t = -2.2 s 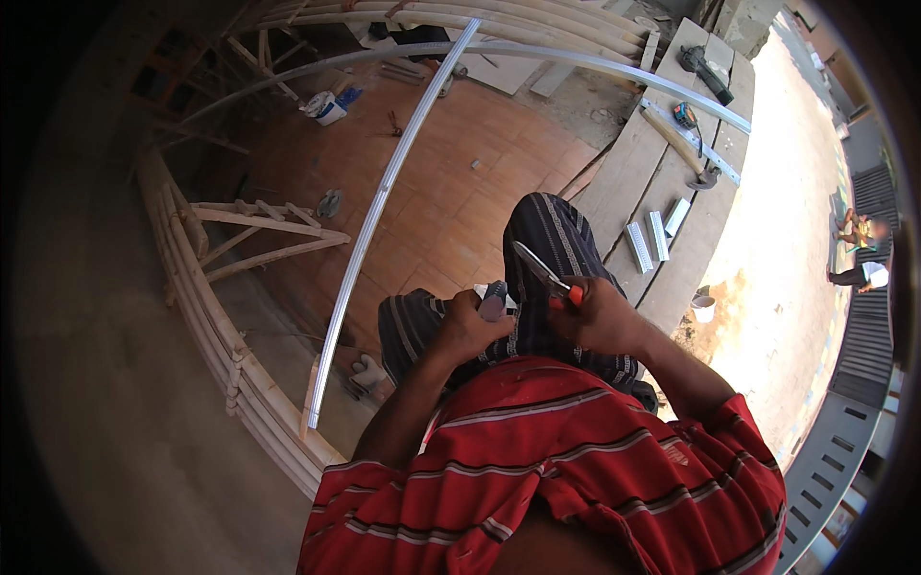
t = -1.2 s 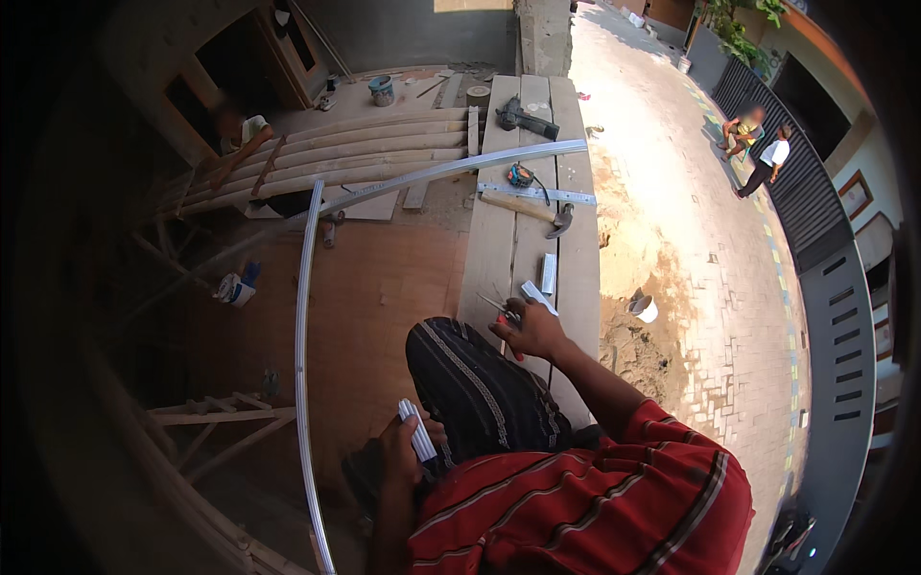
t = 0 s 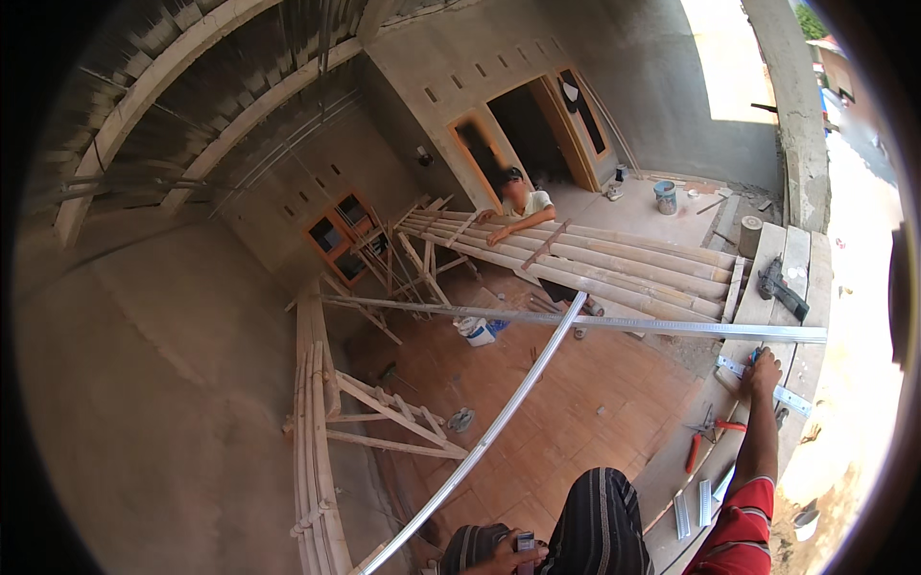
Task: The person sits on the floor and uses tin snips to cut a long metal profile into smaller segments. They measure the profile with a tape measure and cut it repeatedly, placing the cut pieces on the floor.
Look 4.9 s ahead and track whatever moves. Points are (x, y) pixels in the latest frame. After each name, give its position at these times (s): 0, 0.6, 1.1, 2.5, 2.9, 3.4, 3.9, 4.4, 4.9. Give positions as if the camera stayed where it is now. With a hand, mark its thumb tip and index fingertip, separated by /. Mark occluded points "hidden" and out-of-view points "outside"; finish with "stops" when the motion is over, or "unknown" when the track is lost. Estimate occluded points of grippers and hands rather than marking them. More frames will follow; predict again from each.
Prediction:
short silver metal profile piece: (525, 551) (536, 531) (515, 536) (473, 513) (500, 503) (502, 505) (507, 507) stops
blue and black tape measure: (758, 358) (667, 489) (533, 553) (560, 574) (550, 561) (547, 567) stops
left hand: (545, 547)/(538, 538) (553, 529)/(554, 529) (527, 539)/(543, 527) (483, 513)/(483, 502) (500, 496)/(509, 489) (498, 495)/(515, 490) (503, 493)/(514, 491) (509, 518)/(515, 486) (516, 518)/(516, 489)
right hand: (751, 367)/(763, 354) (685, 473)/(663, 470) (519, 565)/(546, 538) outside/(551, 568) (544, 562)/(547, 549) (546, 563)/(544, 556) stops

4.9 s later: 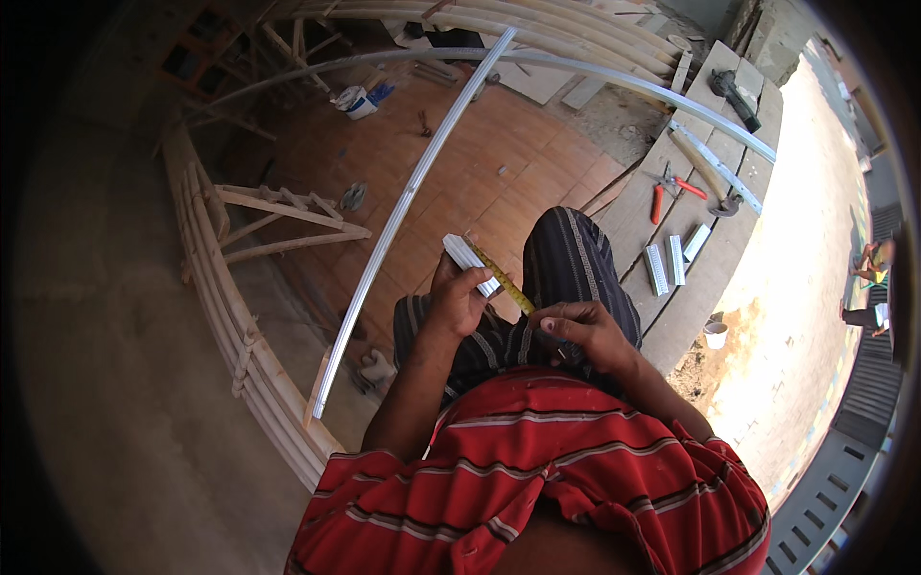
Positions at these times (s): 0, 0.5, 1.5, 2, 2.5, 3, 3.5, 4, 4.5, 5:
red-handled tin snips: (669, 187) (669, 187) (669, 187) (669, 187) (681, 184) (699, 170) (628, 303) (632, 304) (504, 318) (510, 311)
short silver metal profile piece: (472, 266) (473, 265) (465, 271) (474, 270) (485, 270) (467, 268) (457, 258) (440, 254) (439, 259) (443, 261)
blue and black tape measure: (555, 335) (557, 335) (652, 245) (719, 200) (704, 198) stops
left hand: (487, 271)/(473, 235) (488, 268)/(474, 235) (484, 279)/(471, 248) (489, 278)/(478, 249) (501, 279)/(493, 253) (484, 276)/(473, 249) (473, 265)/(461, 234) (459, 255)/(442, 225) (456, 260)/(437, 227) (462, 263)/(445, 229)
right hand: (547, 322)/(535, 321) (547, 324)/(535, 322) (647, 222)/(650, 199) (688, 190)/(702, 178) (664, 194)/(671, 185) (694, 183)/(695, 178) (621, 303)/(615, 298) (614, 312)/(610, 289) (499, 336)/(497, 313) (505, 330)/(503, 305)

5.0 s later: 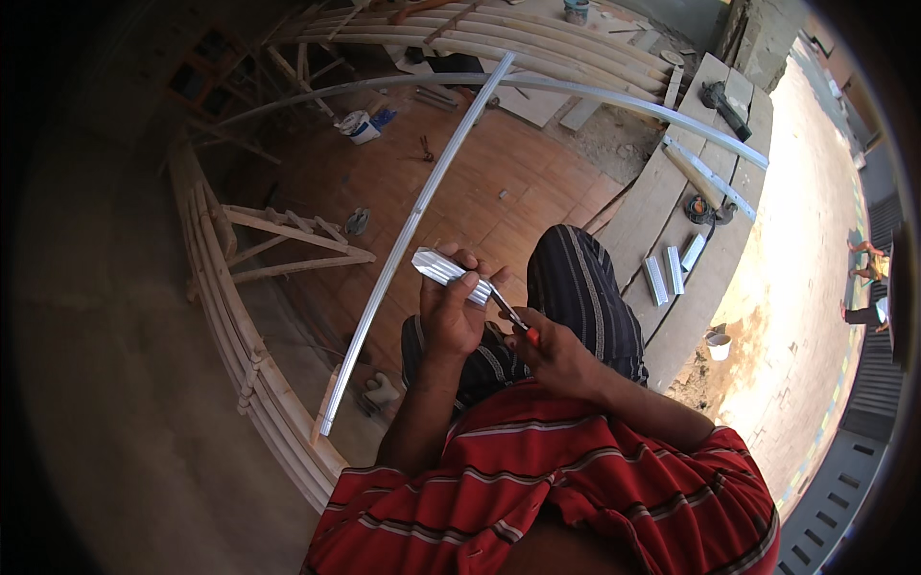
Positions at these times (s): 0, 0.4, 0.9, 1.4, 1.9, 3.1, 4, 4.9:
red-handled tin snips: (517, 321) (516, 318) (517, 317) (523, 312) (516, 335) (514, 329) (530, 311) (528, 298)
short silver metal profile piece: (452, 276) (455, 276) (456, 279) (466, 264) (470, 266) (476, 281) (456, 273) (462, 271)
left hand: (470, 278)/(453, 246) (475, 279)/(459, 249) (473, 281)/(457, 257) (467, 269)/(462, 247) (449, 269)/(467, 243) (454, 283)/(474, 254) (449, 275)/(450, 252) (454, 268)/(458, 257)
right hand: (512, 341)/(509, 318) (512, 341)/(509, 320) (511, 337)/(510, 330) (518, 331)/(517, 325) (521, 355)/(514, 346) (513, 345)/(514, 343) (532, 327)/(532, 306) (544, 319)/(536, 282)

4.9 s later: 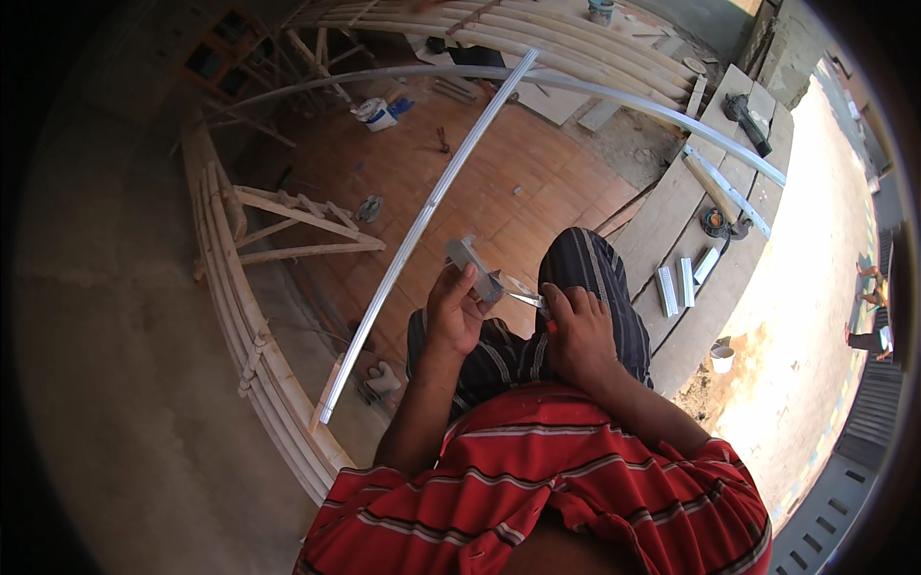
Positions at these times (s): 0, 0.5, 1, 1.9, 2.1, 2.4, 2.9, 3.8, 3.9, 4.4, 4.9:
red-handled tin snips: (541, 305) (538, 308) (514, 313) (520, 200) (591, 153) hidden hidden (792, 37) (763, 45) (796, 52) (769, 66)
short silver metal profile piece: (473, 270) (488, 285) (479, 310) (426, 293) (438, 313) (455, 306) (466, 308) (468, 309) stops
left hand: (466, 266)/(471, 255) (484, 282)/(486, 268) (480, 316)/(471, 300) (434, 295)/(412, 278) (445, 315)/(430, 298) (462, 309)/(448, 299) (461, 313)/(462, 303) (463, 304)/(469, 295) stops
right hand: (553, 324)/(548, 286) (547, 323)/(541, 298) (518, 325)/(522, 314) (507, 196)/(504, 194) (550, 172)/(549, 150) unknown

